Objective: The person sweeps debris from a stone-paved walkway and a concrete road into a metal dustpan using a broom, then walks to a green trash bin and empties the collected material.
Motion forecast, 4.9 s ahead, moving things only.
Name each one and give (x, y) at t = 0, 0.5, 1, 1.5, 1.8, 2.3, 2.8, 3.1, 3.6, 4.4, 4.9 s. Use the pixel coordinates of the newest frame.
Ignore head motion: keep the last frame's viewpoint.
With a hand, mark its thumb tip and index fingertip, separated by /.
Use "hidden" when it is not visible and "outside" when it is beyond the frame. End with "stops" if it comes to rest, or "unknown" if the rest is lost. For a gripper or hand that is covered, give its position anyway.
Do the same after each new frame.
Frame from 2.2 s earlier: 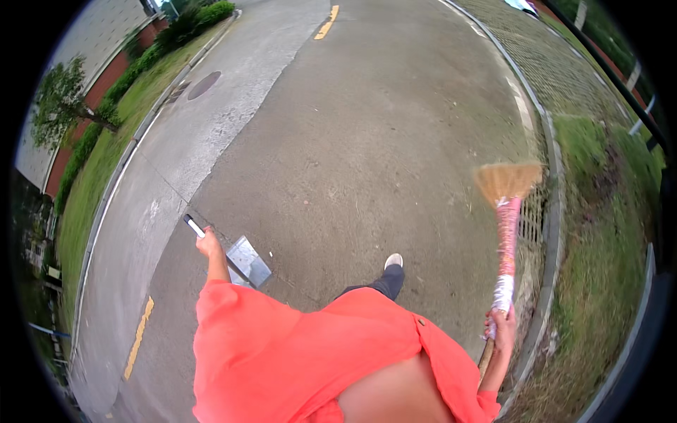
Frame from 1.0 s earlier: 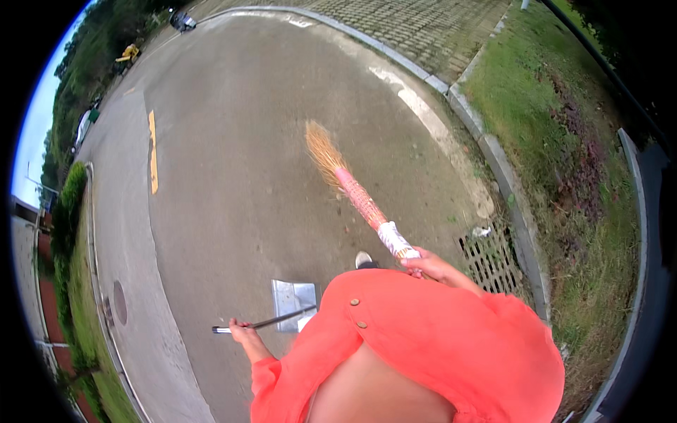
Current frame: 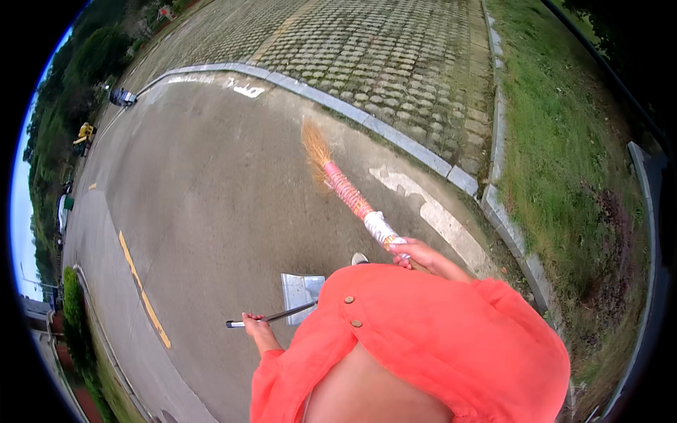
straw broom with pink-wrapped handle: (359, 205) (371, 93) (428, 24) (360, 5) (400, 6) outside outside outside (445, 8) (464, 18) (454, 7)
long-handled metal dustpan: (303, 297) (293, 167) (312, 85) (337, 32) (348, 17) outside outside outside (469, 14) (481, 24) (481, 22)
left hand: (241, 313)/(248, 316) (233, 175)/(237, 177) (264, 76)/(267, 78) (295, 23)/(296, 26) (317, 1)/(317, 4) outside outside outside (474, 1)/(472, 1) (485, 15)/(486, 16) (485, 13)/(487, 15)
right hand: (393, 249)/(390, 247) (389, 114)/(387, 119) (429, 34)/(431, 38) (367, 11)/(365, 13) (402, 10)/(401, 12) outside outside outside outside/(429, 3) (443, 3)/(450, 12) outside

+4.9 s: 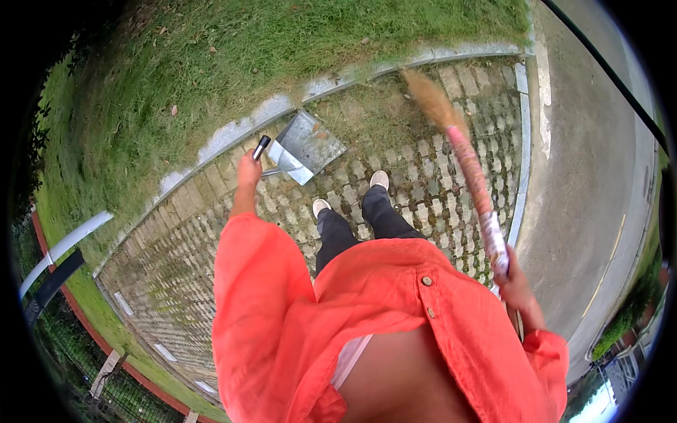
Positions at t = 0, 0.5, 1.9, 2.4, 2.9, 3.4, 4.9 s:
straw broom with pink-wrapped handle: (481, 198) (373, 200) (406, 181) (361, 230) (346, 206) (319, 272) (230, 270)
long-handled metal dustpan: (304, 148) (290, 161) (261, 169) (258, 168) (257, 172) (231, 198) (207, 217)
left hand: (257, 159)/(256, 153) (263, 159)/(261, 152) (231, 165)/(231, 157) (228, 175)/(229, 168) (229, 172)/(229, 165) (211, 186)/(211, 180) (177, 211)/(177, 205)
right hand: (498, 277)/(509, 243) (413, 262)/(417, 231) (400, 241)/(418, 215) (386, 305)/(402, 276) (361, 267)/(373, 236) (321, 338)/(338, 315) (254, 323)/(264, 296)

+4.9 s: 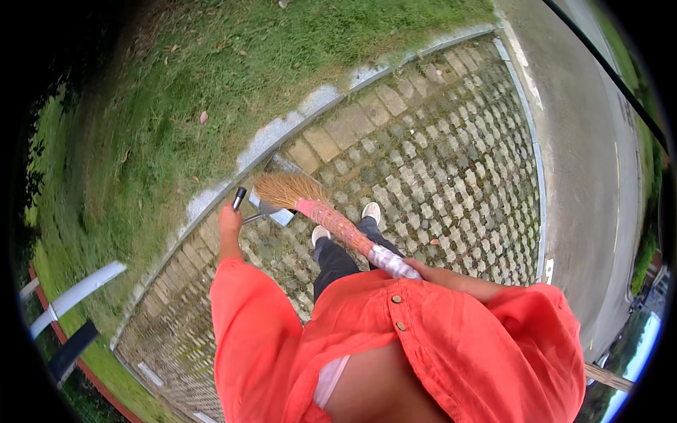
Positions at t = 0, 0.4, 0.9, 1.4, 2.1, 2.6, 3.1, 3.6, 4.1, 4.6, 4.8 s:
straw broom with pink-wrapped handle: (354, 237) (405, 212) (249, 281) (348, 266) (277, 297) (507, 233) (573, 158) (526, 95) (577, 90) (569, 67) (554, 62)
long-handled metal dustpan: (278, 208) (254, 215) (209, 250) (226, 241) (229, 245) (328, 190) (455, 97) (475, 70) (498, 67) (513, 53) (510, 50)
left hand: (236, 207)/(235, 201) (209, 231)/(206, 223) (183, 256)/(181, 250) (181, 257)/(176, 257) (192, 251)/(191, 249) (264, 159)/(261, 159) (427, 67)/(423, 66) (456, 53)/(452, 50) (485, 52)/(482, 53) (498, 40)/(495, 38) (500, 42)/(497, 41)
right hand: (410, 290)/(408, 255) (421, 277)/(432, 244) (284, 331)/(288, 300) (346, 329)/(367, 303) (306, 349)/(316, 318) (481, 288)/(494, 271) (564, 190)/(570, 185) (539, 133)/(537, 124) (602, 127)/(594, 116) (578, 90)/(577, 84) (576, 89)/(568, 82)

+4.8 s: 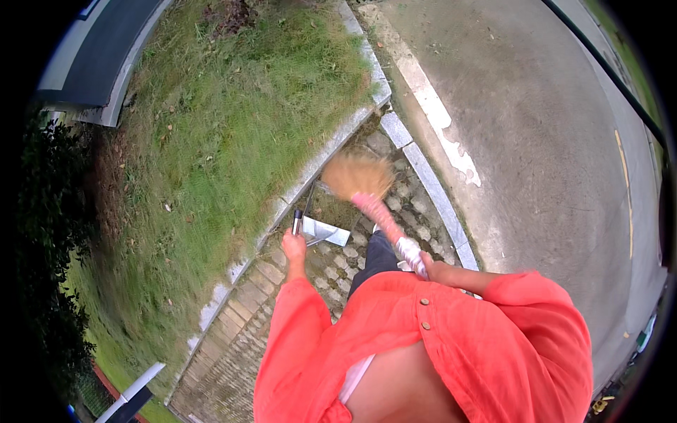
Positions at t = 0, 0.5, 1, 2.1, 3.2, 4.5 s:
straw broom with pink-wrapped handle: (389, 226) (476, 201) (539, 134) (549, 69) (563, 114) (573, 19)
long-handled metal dustpan: (328, 219) (346, 206) (402, 161) (489, 108) (488, 157) outside
left hand: (297, 235)/(295, 231) (317, 225)/(314, 224) (347, 182)/(340, 184) (481, 133)/(475, 134) (481, 185)/(478, 191) outside
right hand: (419, 284)/(425, 250) (521, 266)/(519, 235) (568, 187)/(563, 168) (574, 92)/(566, 81) (594, 129)/(576, 117) (578, 31)/(578, 32)

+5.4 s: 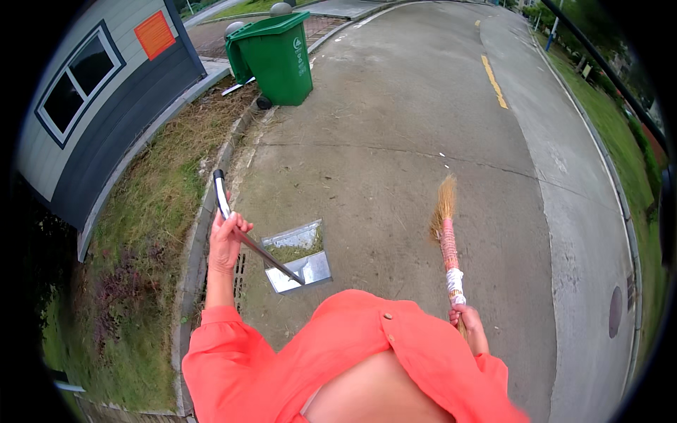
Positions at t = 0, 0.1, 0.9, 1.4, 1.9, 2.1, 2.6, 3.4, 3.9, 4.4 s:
straw broom with pink-wrapped handle: (451, 258) (445, 232) (393, 80) (389, 54) (385, 35) (384, 37) (383, 48) (451, 81) (520, 138) (571, 238)
long-handled metal dustpan: (297, 258) (290, 222) (261, 33) outside (290, 7) (282, 11) (334, 22) (423, 58) (506, 121) (573, 181)
left hand: (235, 214)/(230, 194) (242, 176)/(233, 162) outside outside (331, 29)/(330, 30) (326, 48)/(326, 49) (351, 52)/(350, 53) (418, 57)/(416, 57) (528, 100)/(526, 102) (591, 166)/(590, 167)
right hand: (454, 306)/(454, 306) (450, 277)/(451, 278) (402, 97)/(403, 98) (390, 65)/(392, 66) (378, 43)/(380, 45) (369, 43)/(372, 45) (362, 48)/(362, 51) (421, 73)/(422, 79) (492, 118)/(489, 120) (553, 212)/(551, 214)

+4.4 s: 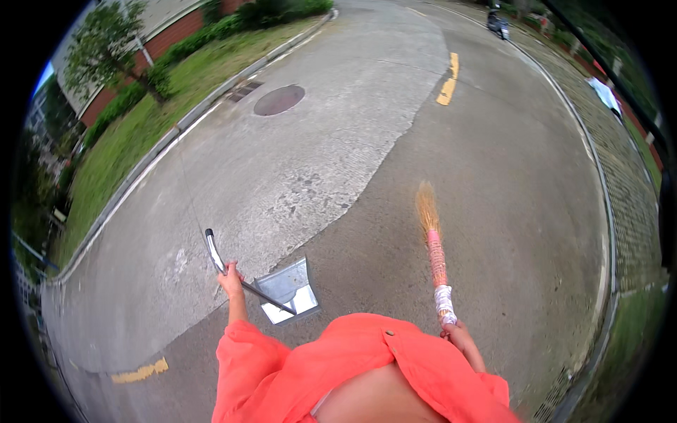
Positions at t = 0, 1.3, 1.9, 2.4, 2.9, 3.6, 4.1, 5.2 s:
straw broom with pink-wrapped handle: (440, 274) (343, 66) (345, 39) (323, 31) (308, 27) (301, 28) (312, 16) (317, 15)
long-handled metal dustpan: (288, 292) (316, 105) (312, 72) (311, 57) (304, 50) (295, 38) (299, 31) (310, 30)
left hand: (231, 262)/(232, 263) (289, 106)/(291, 108) (295, 71)/(296, 74) (297, 56)/(297, 59) (292, 48)/(293, 50) (284, 34)/(285, 35) (288, 26)/(289, 27) (310, 27)/(311, 27)
right hand: (444, 324)/(444, 325) (362, 68)/(363, 71) (354, 40)/(355, 42) (336, 29)/(336, 32) (320, 25)/(319, 27) (311, 25)/(310, 28) (319, 15)/(319, 16) (326, 12)/(326, 13)

